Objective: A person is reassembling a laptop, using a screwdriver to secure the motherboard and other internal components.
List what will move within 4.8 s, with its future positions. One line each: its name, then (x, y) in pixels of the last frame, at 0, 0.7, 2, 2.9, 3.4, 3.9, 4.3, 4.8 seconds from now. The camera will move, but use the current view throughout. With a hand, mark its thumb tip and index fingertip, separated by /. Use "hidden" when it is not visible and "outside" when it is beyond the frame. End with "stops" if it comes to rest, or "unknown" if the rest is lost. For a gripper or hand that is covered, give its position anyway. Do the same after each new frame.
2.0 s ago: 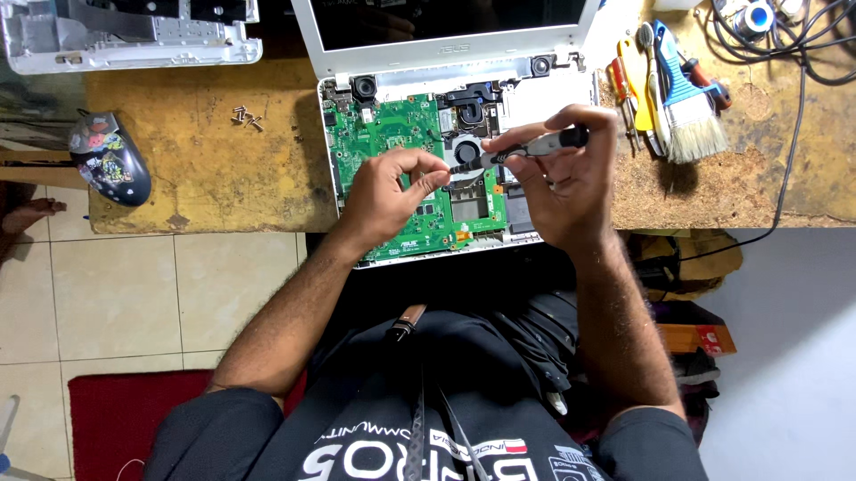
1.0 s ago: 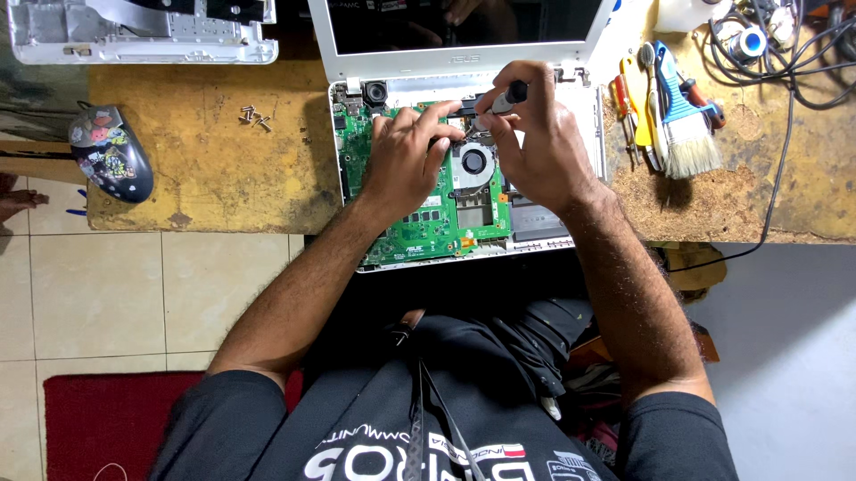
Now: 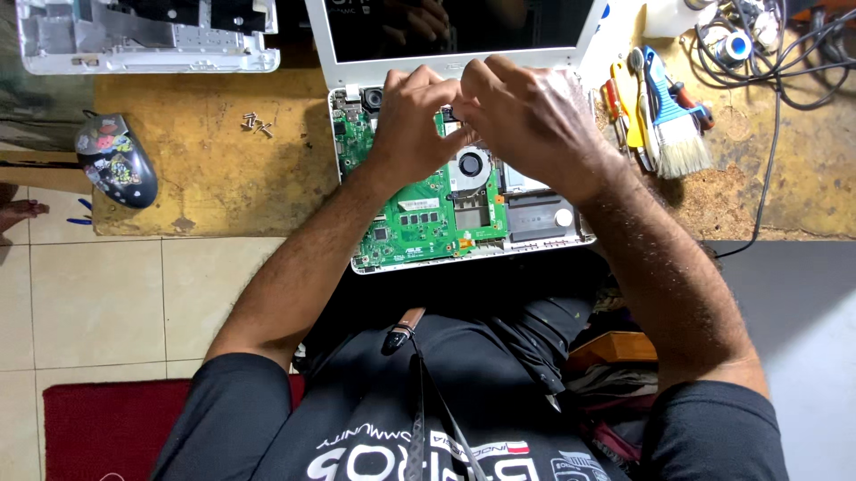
silver and black precision screwdriver: hidden hidden (477, 112) (472, 107) (473, 103) (479, 93) (480, 93) (476, 110)
left hand: (481, 129)/(468, 109) (451, 141)/(470, 99) (460, 127)/(452, 124) (455, 122)/(445, 107) (461, 126)/(448, 105) (458, 125)/(448, 105) stops
right hand: (464, 97)/(478, 99) (465, 101)/(457, 79) (468, 120)/(464, 122) (465, 114)/(476, 114) (470, 113)/(482, 115) (470, 120)/(470, 119) stops

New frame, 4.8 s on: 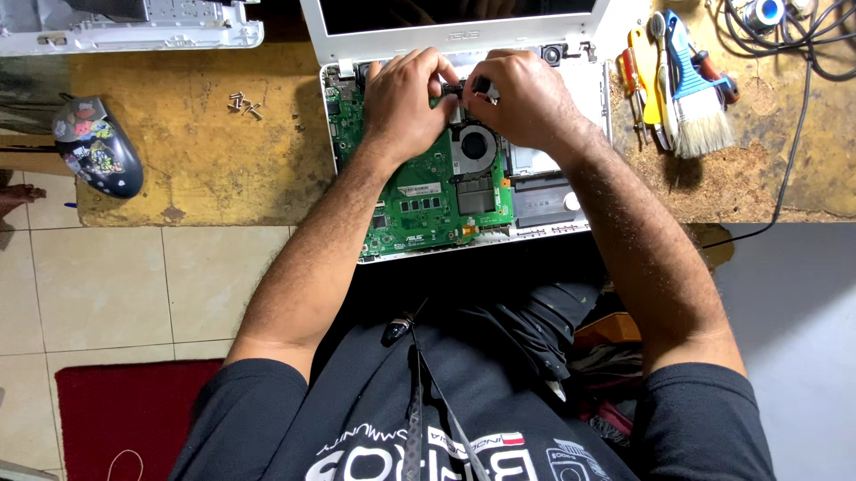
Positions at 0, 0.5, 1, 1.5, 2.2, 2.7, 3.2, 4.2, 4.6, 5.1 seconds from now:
left hand: (458, 101)/(452, 84) (465, 103)/(452, 103) (458, 89)/(452, 98) (450, 91)/(451, 82) (455, 99)/(450, 80) (458, 107)/(450, 72) (458, 107)/(452, 73) (455, 102)/(454, 79) (449, 93)/(454, 76) (338, 101)/(339, 100)

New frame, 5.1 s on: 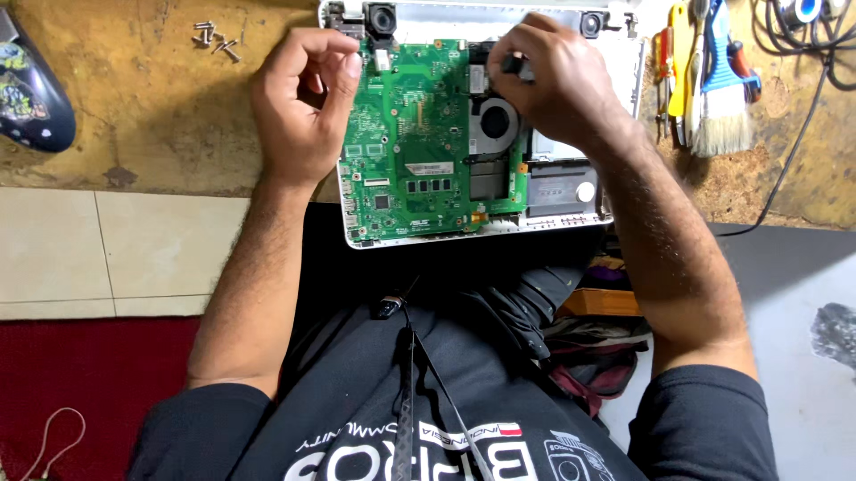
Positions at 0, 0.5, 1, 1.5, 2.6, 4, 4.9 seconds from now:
silver and black precision screwdriver: (516, 68) (538, 72) (566, 128) (522, 132) (524, 128) (646, 198) (561, 162)
left hand: (354, 56)/(354, 54) (367, 58)/(367, 57) (492, 85)/(480, 75) (501, 68)/(492, 74) (498, 82)/(500, 82) (280, 42)/(286, 28) (301, 72)/(290, 72)
right hand: (501, 67)/(502, 69) (515, 68)/(511, 66) (536, 119)/(539, 104) (522, 127)/(512, 107) (542, 107)/(523, 94) (713, 169)/(641, 187) (597, 184)/(588, 168)

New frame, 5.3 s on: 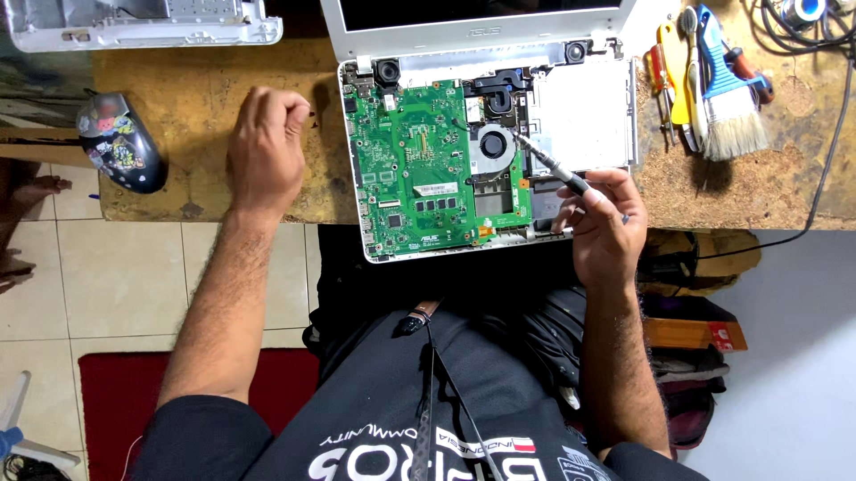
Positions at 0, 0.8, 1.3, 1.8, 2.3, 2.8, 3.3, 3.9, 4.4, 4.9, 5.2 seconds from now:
silver and black precision screwdriver: (562, 172) (539, 213) (543, 217) (629, 183) (652, 132) (635, 125) (629, 106) (573, 106) (562, 103) (553, 104) (552, 100)
tiny black screw: hidden (479, 193) (477, 189) (536, 189) (542, 165) (549, 139) (556, 113) (520, 123) hidden hidden hidden
left hand: (295, 103)/(301, 113) (481, 191)/(479, 190) (471, 180)/(472, 181) (475, 175)/(472, 118) (420, 151)/(408, 122) (424, 148)/(413, 112) (413, 142)/(405, 113) stops
right hand: (590, 192)/(590, 175) (562, 225)/(576, 220) (553, 225)/(573, 224) (670, 172)/(715, 143) (618, 136)/(641, 110) (588, 144)/(631, 122) (635, 86)/(631, 100) (563, 102)/(568, 104) (547, 104)/(552, 70) (525, 97)/(547, 79) (535, 103)/(535, 62)

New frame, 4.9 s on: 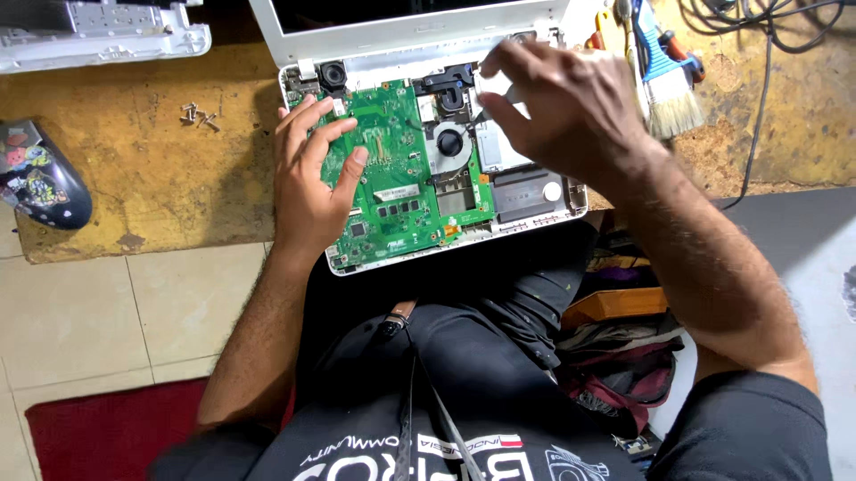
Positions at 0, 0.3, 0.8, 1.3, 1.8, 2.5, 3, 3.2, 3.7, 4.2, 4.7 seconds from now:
silver and black precision screwdriver: (506, 102) (504, 98) (505, 98) (507, 103) (502, 102) (522, 94) (517, 167) (515, 174) (507, 183) (509, 170) (513, 169)
left hand: (361, 148)/(355, 126) (361, 148)/(356, 126) (360, 147)/(355, 126) (351, 147)/(349, 127) (260, 129)/(246, 115) (266, 128)/(273, 129) (430, 190)/(425, 186) (429, 189)/(427, 187) (433, 190)/(422, 184) stops
right hand: (477, 96)/(497, 76) (487, 101)/(484, 60) (492, 96)/(483, 67) (477, 94)/(497, 81) (490, 100)/(482, 52) (493, 113)/(517, 34) (498, 165)/(547, 145) (499, 171)/(544, 157) (478, 180)/(515, 175) (477, 168)/(513, 166) (498, 166)/(527, 158)

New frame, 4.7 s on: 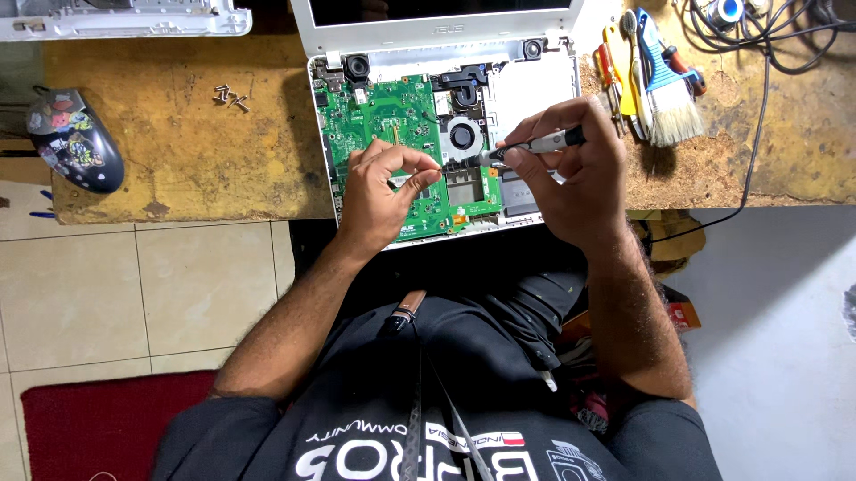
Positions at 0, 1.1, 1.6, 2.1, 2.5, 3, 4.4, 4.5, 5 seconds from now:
silver and black precision screwdriver: (522, 148) hidden (465, 138) (465, 144) (465, 148) (465, 154) (473, 152) (491, 150) (531, 199)
left hand: (441, 173)/(434, 168) (432, 176)/(440, 175) (475, 170)/(455, 152) (463, 162)/(450, 148) (323, 116)/(322, 109) (294, 111)/(292, 112) (395, 161)/(396, 173) (411, 177)/(403, 182) (439, 204)/(433, 200)
right hand: (508, 145)/(535, 137) (465, 154)/(465, 163) (452, 161)/(476, 139) (452, 157)/(448, 130) (463, 155)/(455, 133) (458, 155)/(439, 121) (458, 164)/(457, 116) (469, 155)/(477, 125) (521, 197)/(565, 189)

